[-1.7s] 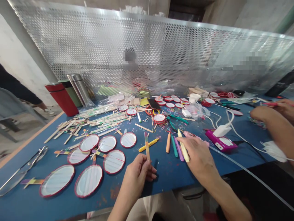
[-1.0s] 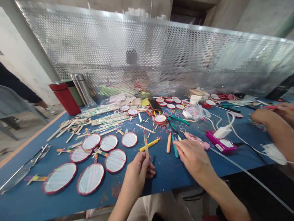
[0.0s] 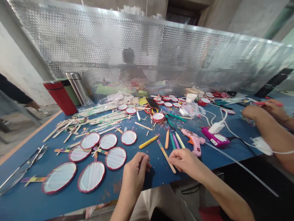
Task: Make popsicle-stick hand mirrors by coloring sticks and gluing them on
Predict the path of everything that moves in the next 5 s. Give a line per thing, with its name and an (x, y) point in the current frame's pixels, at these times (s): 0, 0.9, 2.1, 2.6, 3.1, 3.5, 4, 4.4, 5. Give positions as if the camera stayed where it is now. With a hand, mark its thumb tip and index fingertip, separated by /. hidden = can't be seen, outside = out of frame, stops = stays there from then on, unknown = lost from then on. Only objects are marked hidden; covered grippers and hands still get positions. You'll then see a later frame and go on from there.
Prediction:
colored popsicle stick: (166, 156) (171, 150) (162, 156) (156, 151) stops
golden yellow crayon: (149, 142) (151, 140) (152, 138) (152, 138) (152, 138) (152, 138) (152, 138) (152, 133) (156, 132)
left hand: (147, 155)/(149, 163) (142, 148)/(143, 146) (150, 150)/(150, 156) (154, 166)/(157, 168) (168, 190)/(167, 172) (171, 189)/(165, 168) (174, 197)/(166, 170) (170, 196)/(167, 168) (167, 192)/(164, 165)
right hand: (170, 160)/(173, 165) (171, 149)/(170, 157) (166, 158)/(168, 167) (168, 157)/(171, 165) (169, 173)/(162, 165) (165, 169)/(158, 161) (163, 145)/(160, 145) (158, 132)/(156, 135) (180, 158)/(175, 158)

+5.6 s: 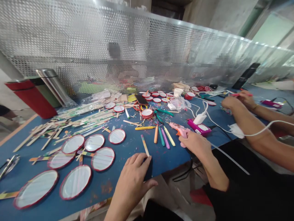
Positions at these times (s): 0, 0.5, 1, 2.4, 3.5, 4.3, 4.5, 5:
pink hot glue gun: (181, 131) (187, 132) (196, 138) (199, 146) (173, 145) (173, 144) stops
left hand: (153, 183)/(151, 159) (151, 181)/(152, 159) (152, 179)/(155, 162) (156, 180)/(154, 163) (156, 180)/(154, 162) (157, 178)/(154, 162) (157, 178)/(153, 162) (155, 180)/(149, 157)
right hand: (180, 137)/(184, 138) (185, 138)/(186, 139) (192, 147)/(192, 157) (188, 155)/(187, 150) (171, 150)/(168, 160) (168, 146)/(163, 150) stops

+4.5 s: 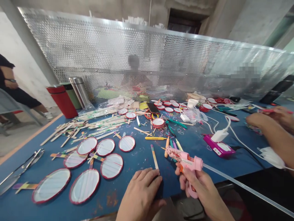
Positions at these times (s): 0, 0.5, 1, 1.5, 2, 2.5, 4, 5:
pink hot glue gun: (187, 161) (188, 161) (188, 162) (187, 162) (187, 163) (187, 163) (195, 146) (195, 146)
left hand: (167, 200)/(164, 179) (164, 202)/(159, 172) (168, 212)/(161, 174) (166, 211)/(161, 176) (172, 210)/(163, 178) (169, 211)/(163, 178) (164, 203)/(161, 176) (151, 168)/(153, 177)
right hand: (183, 165)/(176, 167) (183, 164)/(177, 167) (183, 165)/(177, 168) (182, 164)/(176, 166) (181, 166)/(178, 170) (181, 166)/(177, 171) (205, 151)/(209, 151) (166, 120)/(166, 119)

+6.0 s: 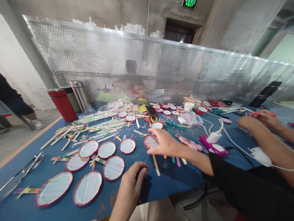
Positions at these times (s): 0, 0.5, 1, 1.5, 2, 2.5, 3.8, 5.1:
pink hot glue gun: (191, 144) (191, 144) (191, 144) (194, 146) (204, 154) (188, 159) (176, 170) (171, 169)
red-rimmed round mirror: (152, 142) (146, 166) (147, 170) (149, 175) (149, 178) (150, 174) (150, 175) hidden
left hand: (144, 167)/(147, 168) (138, 164)/(134, 157) (140, 165)/(139, 160) (143, 166)/(146, 160) (142, 169)/(148, 161) (151, 179)/(154, 176) (164, 199)/(160, 176) (166, 206)/(162, 178)
right hand: (148, 152)/(147, 131) (138, 174)/(144, 149) (193, 153)/(201, 163) (194, 153)/(197, 155) (196, 162)/(199, 165) (189, 163)/(190, 172) (170, 173)/(166, 170) (168, 175)/(178, 191)

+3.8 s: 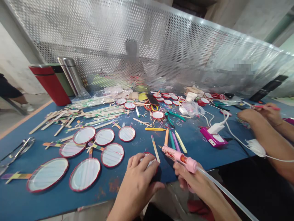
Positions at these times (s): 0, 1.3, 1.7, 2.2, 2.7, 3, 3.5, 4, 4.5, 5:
pink hot glue gun: (183, 160) (176, 158) (176, 159) (176, 160) (177, 161) (177, 162) (179, 164) (180, 168) (182, 170) (184, 173)
left hand: (163, 184)/(161, 164) (165, 191)/(163, 165) stops
right hand: (171, 161)/(167, 158) (169, 162)/(178, 177) (168, 162)/(167, 165) (168, 163)/(166, 160) (169, 165)/(166, 157) (170, 165)/(166, 158) (171, 167)/(168, 162) (171, 171)/(177, 187) (173, 173)/(184, 195) (173, 176)/(180, 193)

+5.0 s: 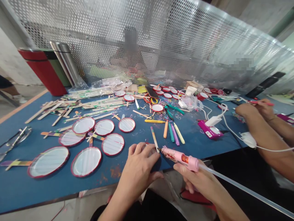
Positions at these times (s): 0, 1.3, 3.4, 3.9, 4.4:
pink hot glue gun: (183, 159) (186, 162) hidden hidden (179, 150)
right hand: (172, 163)/(177, 179) (173, 168)/(170, 167) unknown

